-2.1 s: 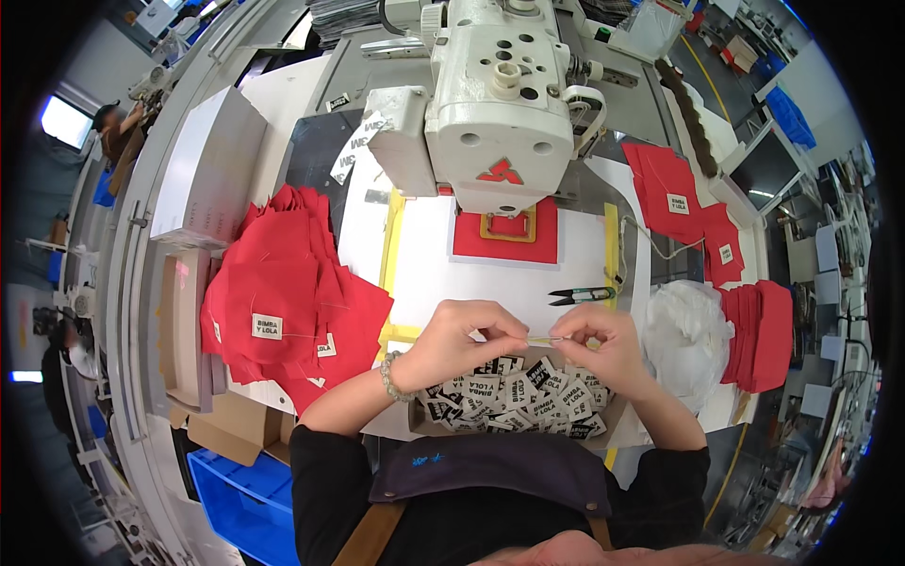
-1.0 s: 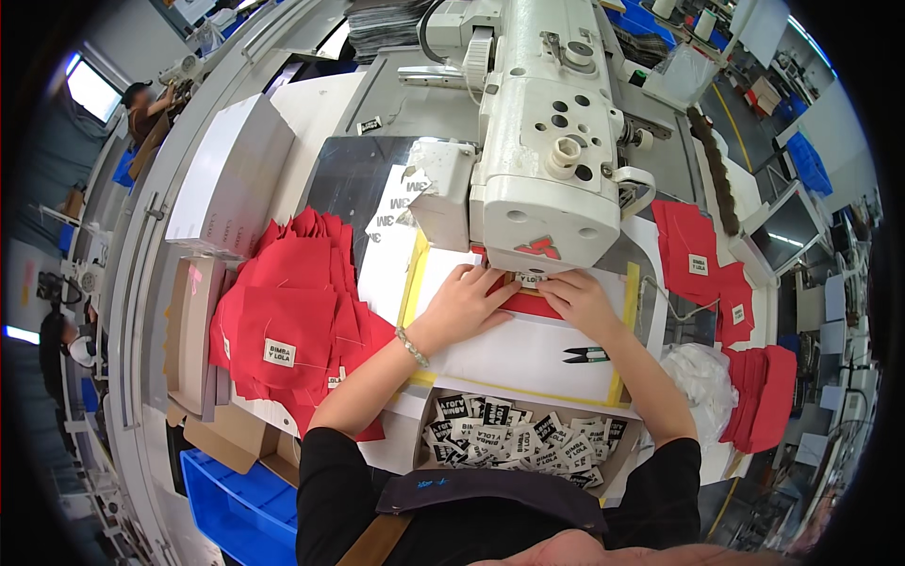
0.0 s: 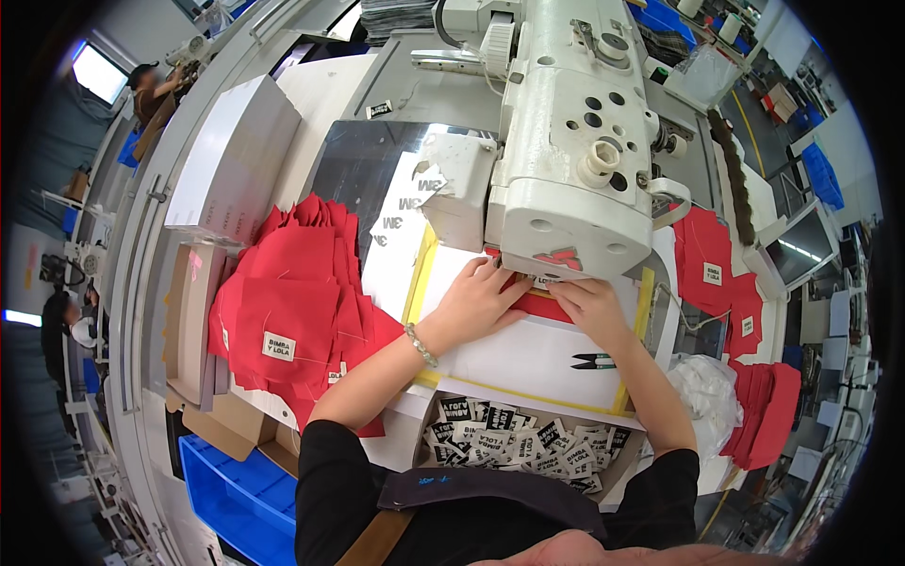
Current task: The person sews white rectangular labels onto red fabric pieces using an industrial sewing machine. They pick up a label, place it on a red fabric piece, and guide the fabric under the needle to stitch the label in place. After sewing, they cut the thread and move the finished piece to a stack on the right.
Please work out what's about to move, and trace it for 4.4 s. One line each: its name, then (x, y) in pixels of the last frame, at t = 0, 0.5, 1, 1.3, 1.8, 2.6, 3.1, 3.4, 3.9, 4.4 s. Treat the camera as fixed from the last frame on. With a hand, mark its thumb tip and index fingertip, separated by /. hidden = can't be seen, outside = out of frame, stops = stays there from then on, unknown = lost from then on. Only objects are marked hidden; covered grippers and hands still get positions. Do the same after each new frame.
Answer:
white BIMBA Y LOLA label: (543, 283) (545, 285) (544, 290) hidden hidden hidden (547, 285) (546, 367) (555, 380) (557, 400)
left hand: (518, 315)/(528, 283) (520, 316)/(523, 288) (522, 322)/(525, 305) (518, 325)/(521, 309) (527, 335)/(532, 304) (523, 339)/(524, 329) (499, 342)/(501, 338) (528, 368)/(541, 336) (538, 395)/(539, 371) (531, 397)/(537, 387)
right hand: (555, 295)/(554, 288) (564, 311)/(562, 297) (554, 319)/(556, 297) (550, 320)/(554, 296) (564, 309)/(569, 278) (571, 296)/(564, 275) (566, 291)/(562, 279) (563, 367)/(562, 366) (573, 384)/(574, 378) (578, 396)/(584, 388)

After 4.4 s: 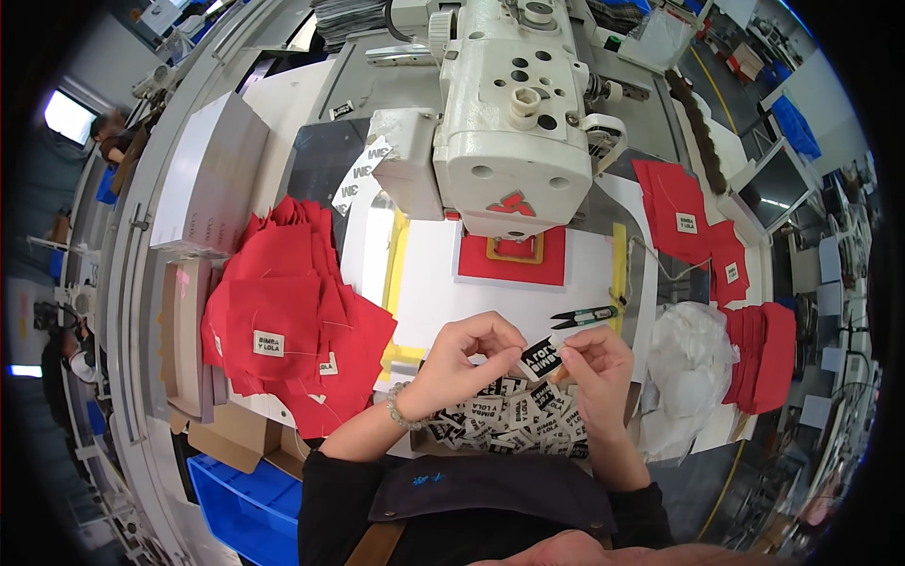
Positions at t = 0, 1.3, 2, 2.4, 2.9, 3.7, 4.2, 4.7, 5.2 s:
white BIMBA Y LOLA label: (542, 358) (543, 334) (535, 334) (537, 338) (542, 350) (542, 354) (538, 351) (540, 346) (537, 342)
left hand: (515, 357)/(519, 347) (523, 344)/(525, 295) (523, 333)/(530, 306) (519, 348)/(520, 318) (531, 361)/(531, 342) (511, 346)/(506, 338) (517, 350)/(516, 350) (530, 350)/(527, 341) (531, 355)/(530, 346)
right hand: (562, 352)/(568, 343) (543, 352)/(536, 337) (551, 354)/(544, 346) (557, 347)/(558, 341) (562, 353)/(562, 339) (550, 361)/(562, 330) (551, 357)/(561, 321) (540, 359)/(548, 329) (545, 355)/(550, 340)

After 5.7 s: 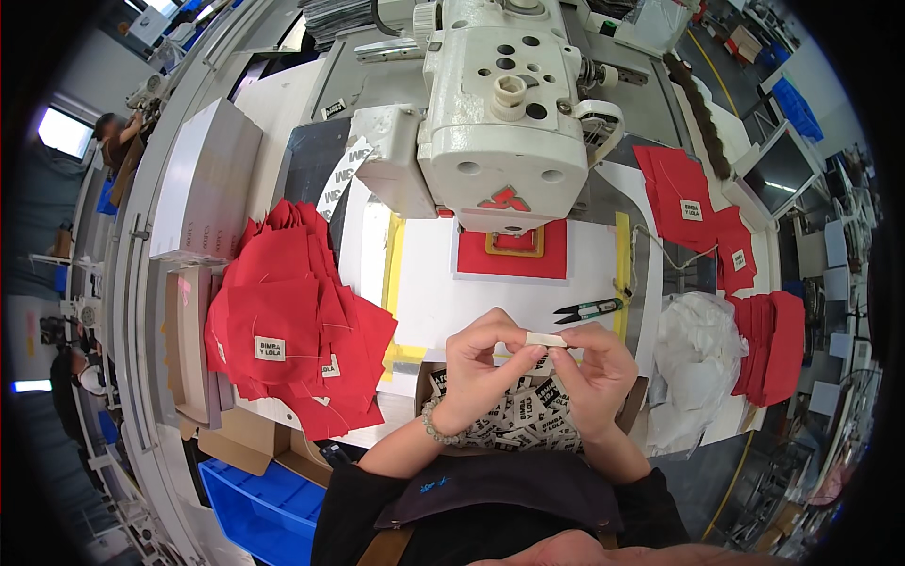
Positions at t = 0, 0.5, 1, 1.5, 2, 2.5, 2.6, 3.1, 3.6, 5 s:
right hand: (548, 354)/(560, 337) (551, 352)/(563, 335) (552, 350)/(561, 348) (550, 359)/(564, 345) (548, 364)/(554, 343) (541, 364)/(551, 354) stops

